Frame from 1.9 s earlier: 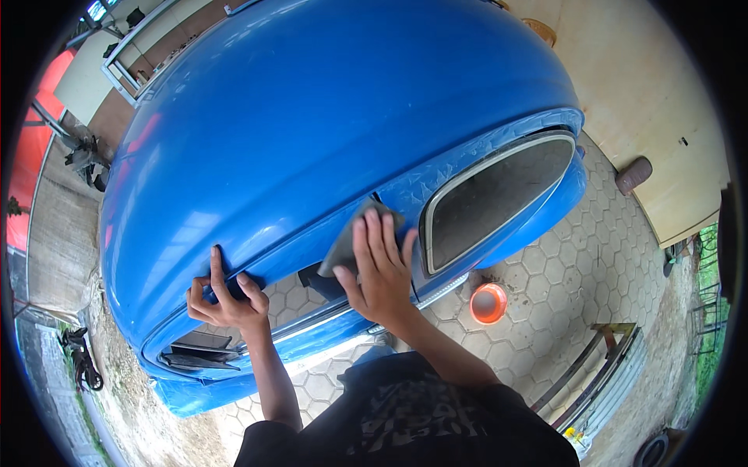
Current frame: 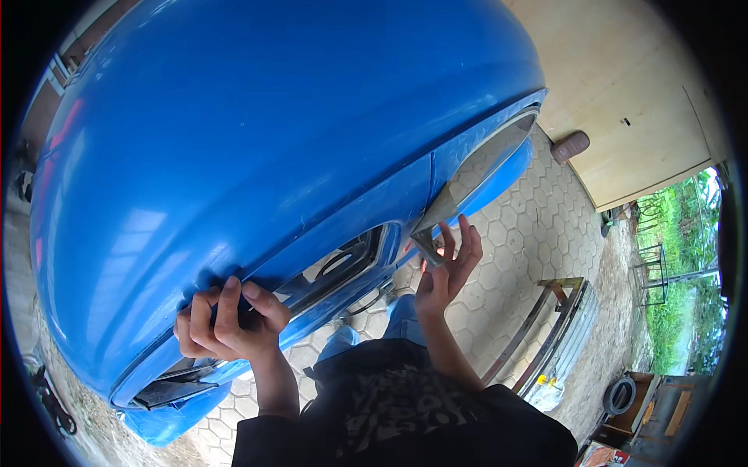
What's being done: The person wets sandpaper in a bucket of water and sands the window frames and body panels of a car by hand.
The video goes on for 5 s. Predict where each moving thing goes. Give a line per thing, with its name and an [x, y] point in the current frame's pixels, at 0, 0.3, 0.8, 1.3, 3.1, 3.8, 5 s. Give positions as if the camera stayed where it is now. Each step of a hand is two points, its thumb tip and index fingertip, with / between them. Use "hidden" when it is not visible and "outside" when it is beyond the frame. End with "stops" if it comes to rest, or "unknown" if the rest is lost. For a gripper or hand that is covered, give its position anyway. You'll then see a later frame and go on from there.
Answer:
folded grey sandpaper sheet: [427, 245] [436, 240] [435, 276] [437, 273] [395, 226] [399, 192] [466, 330]
left hand: [245, 282]/[228, 280] [231, 286]/[213, 279] [448, 293]/[445, 252] [436, 281]/[417, 254] [340, 401]/[343, 402] [322, 394]/[324, 393] [394, 298]/[388, 300]
right hand: [439, 261]/[470, 225] [447, 242]/[438, 226] [441, 255]/[429, 252] [444, 252]/[439, 241] [391, 234]/[394, 208] [388, 219]/[385, 193] [467, 334]/[463, 333]

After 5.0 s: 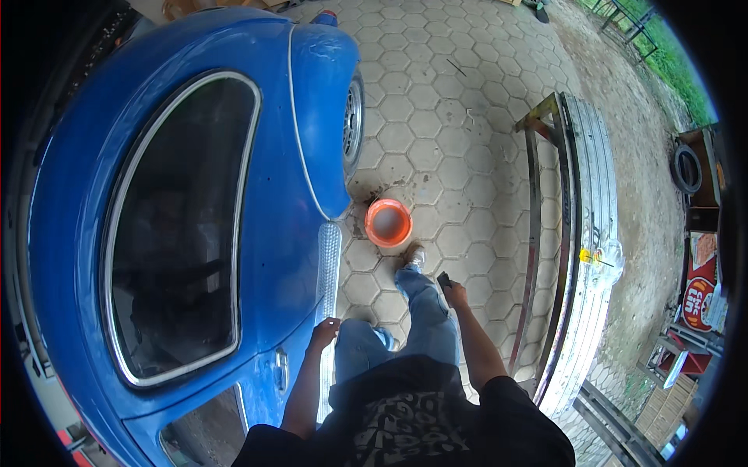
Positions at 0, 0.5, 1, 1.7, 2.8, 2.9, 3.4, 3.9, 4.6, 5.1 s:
folded grey sandpaper sheet: [444, 281] [406, 226] [396, 228] [398, 229] [293, 229] [218, 274] [140, 396] [154, 433] outside outside
left hand: [337, 320]/[338, 321] [362, 312]/[359, 300] [357, 309]/[355, 299] [361, 297]/[359, 293] [459, 362]/[457, 361] [458, 349]/[457, 347] [467, 357]/[468, 351] [413, 406]/[415, 402] [387, 418]/[390, 415] [361, 447]/[364, 443]
right hand: [446, 287]/[445, 284] [407, 229]/[404, 226] [392, 233]/[392, 225] [397, 225]/[396, 226] [292, 220]/[286, 221] [223, 273]/[218, 264] [153, 393]/[139, 407] [163, 428]/[155, 442] outside outside

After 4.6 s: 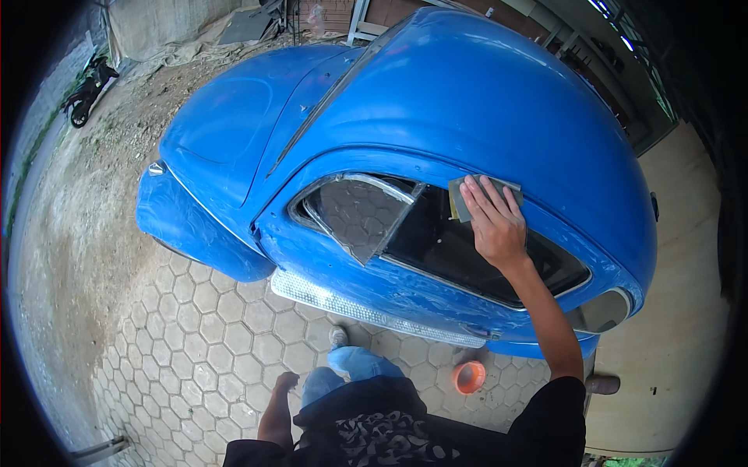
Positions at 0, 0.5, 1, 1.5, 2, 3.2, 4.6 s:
folded grey sandpaper sheet: [483, 198] [311, 197] [303, 267] [398, 295] [432, 286] [506, 317] [450, 302]
left hand: [299, 378]/[297, 378] [249, 337]/[251, 338] [208, 310]/[210, 313] [244, 284]/[248, 285] [229, 307]/[233, 310] [298, 298]/[301, 301] [344, 370]/[343, 370]
right hand: [478, 214]/[464, 188] [310, 214]/[304, 186] [303, 279]/[299, 260] [391, 298]/[407, 297] [424, 284]/[441, 286] [493, 306]/[504, 314] [449, 320]/[441, 304]

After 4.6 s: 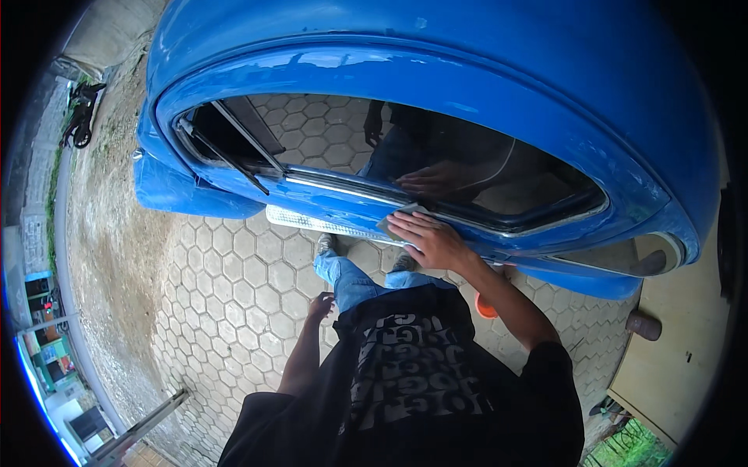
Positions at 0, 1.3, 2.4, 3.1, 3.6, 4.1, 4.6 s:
folded grey sandpaper sheet: [404, 222] [320, 199] [412, 215] [502, 230] [523, 233] [533, 236] hidden
left hand: [333, 297]/[334, 296] [327, 265]/[329, 260] [390, 239]/[399, 217] [487, 250]/[503, 228] [489, 248]/[511, 226] [467, 231]/[480, 217] [296, 77]/[272, 22]
right hand: [407, 246]/[389, 225] [335, 223]/[318, 198] [417, 246]/[411, 214] [492, 250]/[503, 234] [520, 237]/[548, 243] [523, 216]/[574, 248] unknown

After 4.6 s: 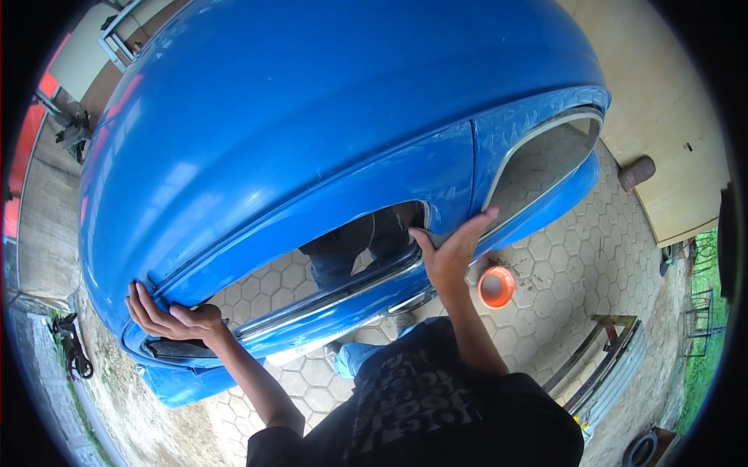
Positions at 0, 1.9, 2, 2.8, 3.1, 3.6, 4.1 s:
folded grey sandpaper sheet: hidden [433, 173] [439, 173] [409, 296] [393, 276] [406, 179] [406, 174]
left hand: [168, 309]/[136, 280] [200, 306]/[181, 283] [211, 311]/[192, 288] [356, 294]/[356, 271] [340, 277]/[341, 261] [386, 191]/[383, 171] [129, 320]/[123, 318]

